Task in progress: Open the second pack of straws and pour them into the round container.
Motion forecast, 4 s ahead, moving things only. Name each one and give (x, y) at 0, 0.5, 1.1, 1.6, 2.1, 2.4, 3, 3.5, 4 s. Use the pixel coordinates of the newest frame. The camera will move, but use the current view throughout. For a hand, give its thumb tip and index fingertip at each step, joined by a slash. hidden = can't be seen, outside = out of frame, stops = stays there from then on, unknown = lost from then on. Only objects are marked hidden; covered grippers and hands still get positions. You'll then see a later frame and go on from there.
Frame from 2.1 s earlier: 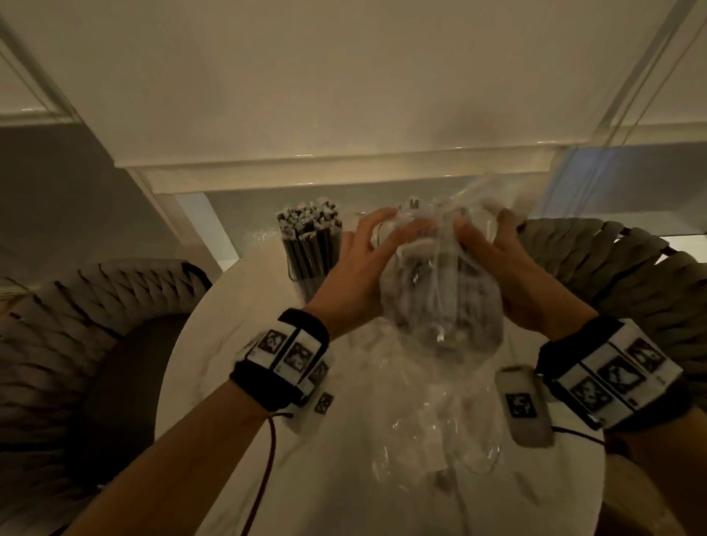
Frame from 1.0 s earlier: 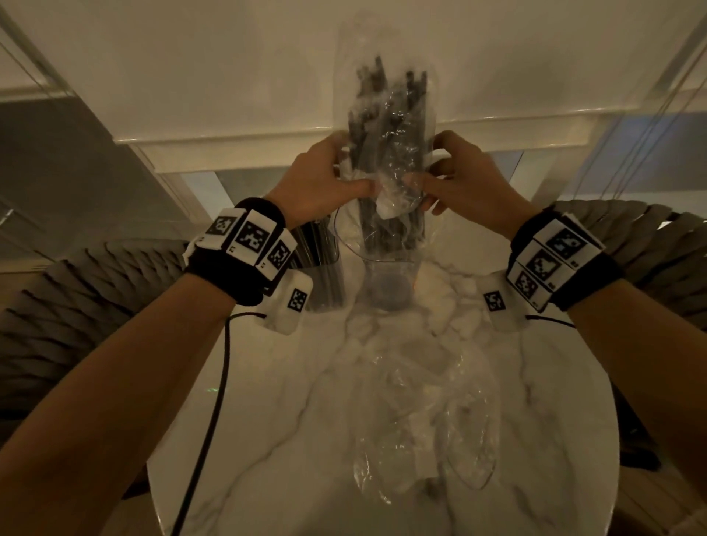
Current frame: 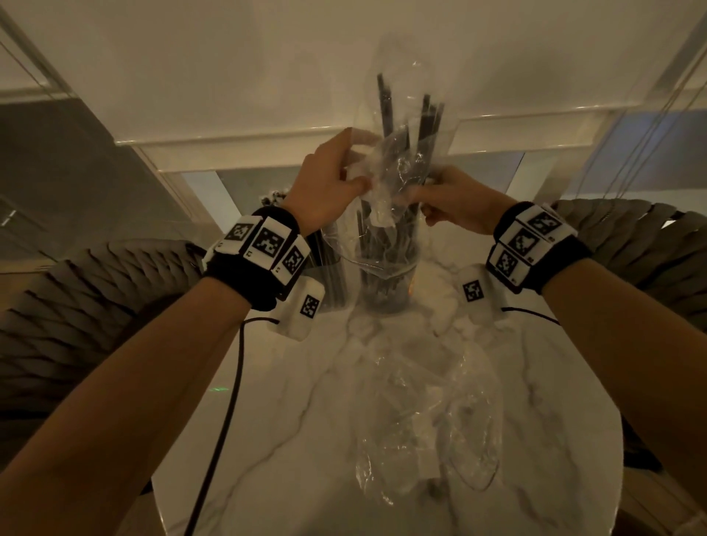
clear plastic straw bag: (392, 160) (378, 132) (366, 127) (379, 168) (396, 176) (401, 186) (393, 182) (392, 190) (399, 150)
bundle of wrapped black straws: (393, 204) (384, 189) (376, 202) (381, 216) (391, 224) (390, 235) (387, 243) (387, 254) (387, 254)
left hand: (370, 185)/(378, 147) (354, 149)/(346, 111) (348, 177)/(333, 118) (355, 208)/(345, 155) (387, 219)/(372, 176) (359, 201)/(358, 180) (379, 234)/(380, 158) (352, 189)/(347, 174) (342, 140)/(337, 140)
right hand: (395, 199)/(389, 186) (379, 159)/(383, 140) (360, 146)/(374, 138) (378, 191)/(374, 180) (400, 201)/(399, 195) (412, 213)/(410, 210) (410, 200)/(410, 199) (454, 202)/(444, 210) (481, 142)/(461, 157)

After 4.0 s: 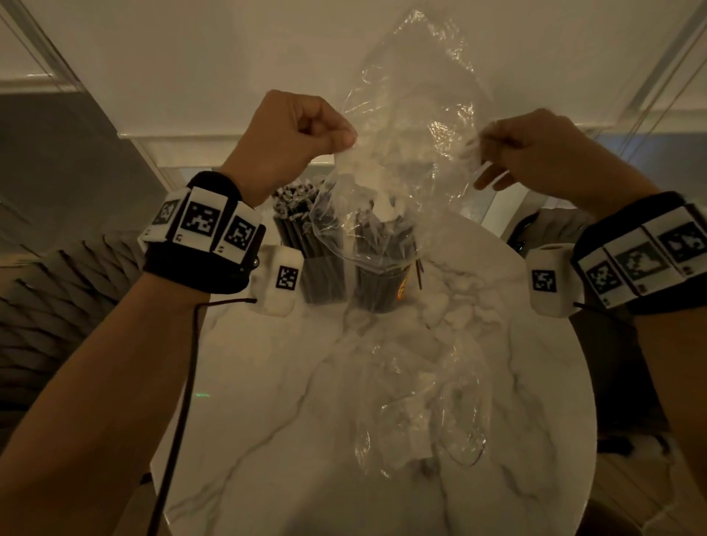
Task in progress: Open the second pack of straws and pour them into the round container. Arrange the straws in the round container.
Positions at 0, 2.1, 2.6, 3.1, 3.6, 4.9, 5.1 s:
clear plastic straw bag: (403, 149) (285, 367) stops
bundle of wrapped black straws: (384, 254) (384, 254) (384, 254) (384, 254) (384, 254) (404, 232) (408, 229)

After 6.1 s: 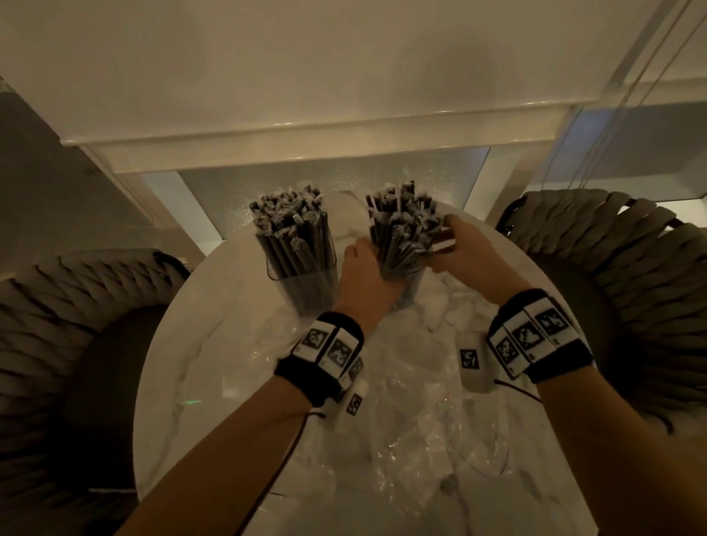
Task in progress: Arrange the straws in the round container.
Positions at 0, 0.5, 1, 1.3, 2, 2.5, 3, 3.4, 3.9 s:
left hand: (404, 271)/(379, 254) (386, 220)/(385, 207) (394, 269)/(377, 253) (388, 231)/(383, 223) (424, 268)/(362, 214) (372, 243)/(356, 201) (392, 227)/(387, 221) (365, 242)/(366, 229) (385, 244)/(380, 240)
right hand: (416, 256)/(423, 226) (430, 203)/(415, 198) (428, 248)/(430, 231) (417, 219)/(410, 212) (414, 231)/(413, 197) (455, 224)/(443, 198) (403, 214)/(404, 206) (397, 241)/(401, 239) (417, 235)/(414, 239)

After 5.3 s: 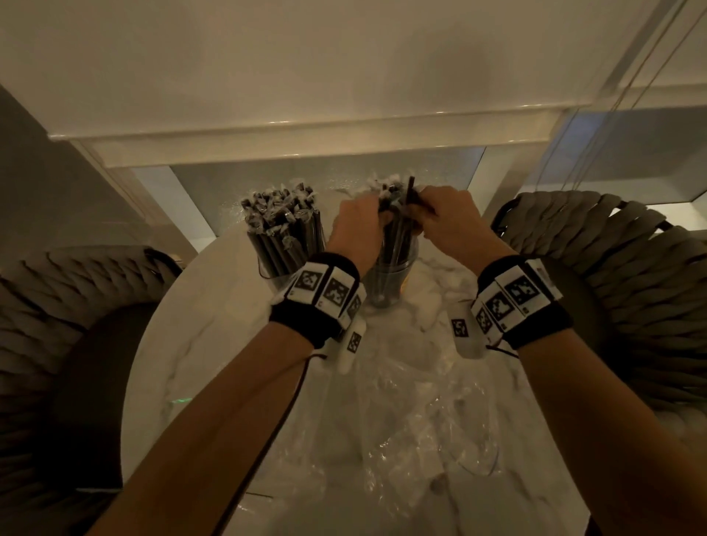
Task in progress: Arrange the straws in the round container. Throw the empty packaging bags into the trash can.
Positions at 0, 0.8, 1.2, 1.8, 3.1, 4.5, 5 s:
clear plastic straw bag: (289, 453) (289, 453) (289, 453) (289, 453) (289, 453) (230, 447) (285, 416)
empty clear plastic bag: (429, 425) (429, 425) (429, 425) (429, 425) (429, 425) (281, 446) (298, 405)
left hand: (387, 209)/(382, 208) (405, 258)/(357, 222) (405, 255)/(365, 217) (439, 253)/(381, 223) (394, 266)/(354, 213) (236, 395)/(191, 375) (284, 490)/(280, 353)
right hand: (408, 203)/(410, 211) (408, 241)/(416, 217) (417, 226)/(411, 228) (424, 231)/(443, 200) (448, 245)/(452, 207) (242, 397)/(297, 385) (280, 393)/(269, 394)

